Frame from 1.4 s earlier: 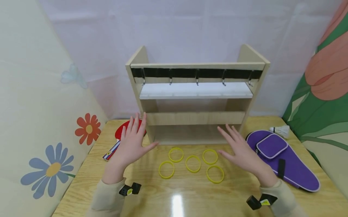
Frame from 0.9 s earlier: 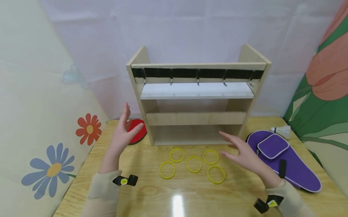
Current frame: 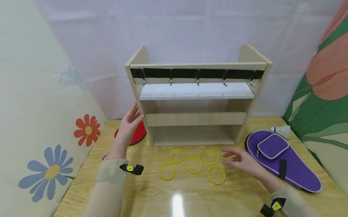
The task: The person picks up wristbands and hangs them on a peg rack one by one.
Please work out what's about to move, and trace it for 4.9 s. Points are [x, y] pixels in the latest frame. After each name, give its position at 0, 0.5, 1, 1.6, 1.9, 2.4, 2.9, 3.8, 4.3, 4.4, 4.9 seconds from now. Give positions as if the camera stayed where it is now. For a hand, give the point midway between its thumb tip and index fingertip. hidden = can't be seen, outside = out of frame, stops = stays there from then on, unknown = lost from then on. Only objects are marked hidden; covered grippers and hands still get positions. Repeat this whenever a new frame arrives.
yellow wristband: [216, 175] [216, 175] [216, 175] [216, 175] [216, 175] [216, 175] [211, 166] [196, 136] [184, 120] [181, 117] [163, 104]
left hand: [130, 108] [135, 106] [138, 108] stops
right hand: [213, 156] [210, 161] [208, 164] [208, 169] [208, 169] [208, 168] [205, 158] [193, 132] [182, 118] [179, 115] [163, 104]

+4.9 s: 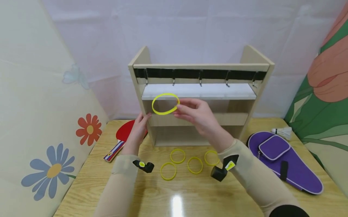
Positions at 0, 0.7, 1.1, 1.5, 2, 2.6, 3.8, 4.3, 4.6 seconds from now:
yellow wristband: [166, 104] [151, 92] [153, 92] [152, 93] [149, 93] stops
right hand: [165, 104] [150, 95] [151, 96] [150, 98] [149, 101] [162, 112] [197, 142] [203, 148] [204, 152]

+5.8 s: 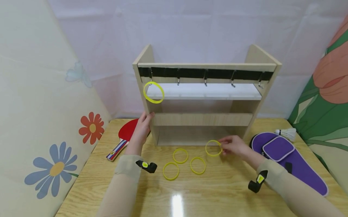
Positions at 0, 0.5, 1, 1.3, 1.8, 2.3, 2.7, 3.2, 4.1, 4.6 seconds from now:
yellow wristband: [214, 148] [212, 143] [208, 138] [205, 133] [197, 119] [187, 105] [185, 95] [183, 90] [177, 93] [177, 93]
right hand: [207, 144] [206, 138] [203, 133] [200, 127] [194, 115] [186, 106] [183, 99] [180, 96] [178, 100] [183, 113]

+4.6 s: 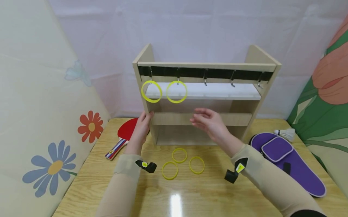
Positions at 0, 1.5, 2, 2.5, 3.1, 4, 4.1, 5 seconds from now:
yellow wristband: [197, 165] [197, 165] [197, 165] [197, 165] [197, 157] [200, 139] [202, 136] [208, 107]
right hand: [183, 113] [191, 153] [191, 158] [191, 159] [192, 152] [196, 134] [197, 131] [204, 106]

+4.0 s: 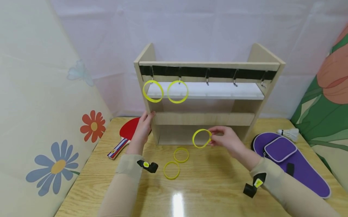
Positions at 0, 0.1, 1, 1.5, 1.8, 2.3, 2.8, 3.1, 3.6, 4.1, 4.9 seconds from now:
yellow wristband: [202, 139] [203, 136] [210, 106] [212, 91] [212, 89] [210, 91] [206, 91] stops
right hand: [198, 134] [199, 131] [206, 106] [208, 94] [208, 94] [205, 97] [201, 103] [194, 117] [186, 133] [182, 144] [177, 151]

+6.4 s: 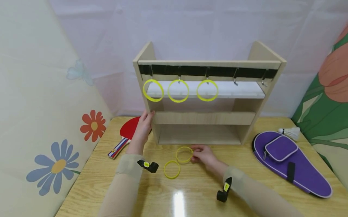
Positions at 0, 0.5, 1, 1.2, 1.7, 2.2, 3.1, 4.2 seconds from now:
yellow wristband: [184, 155] [190, 152] [199, 145] [204, 141] [222, 122] [238, 102] [237, 89] [233, 91]
right hand: [181, 151] [186, 148] [195, 142] [201, 139] [218, 124] [233, 105] [231, 93] [222, 103]

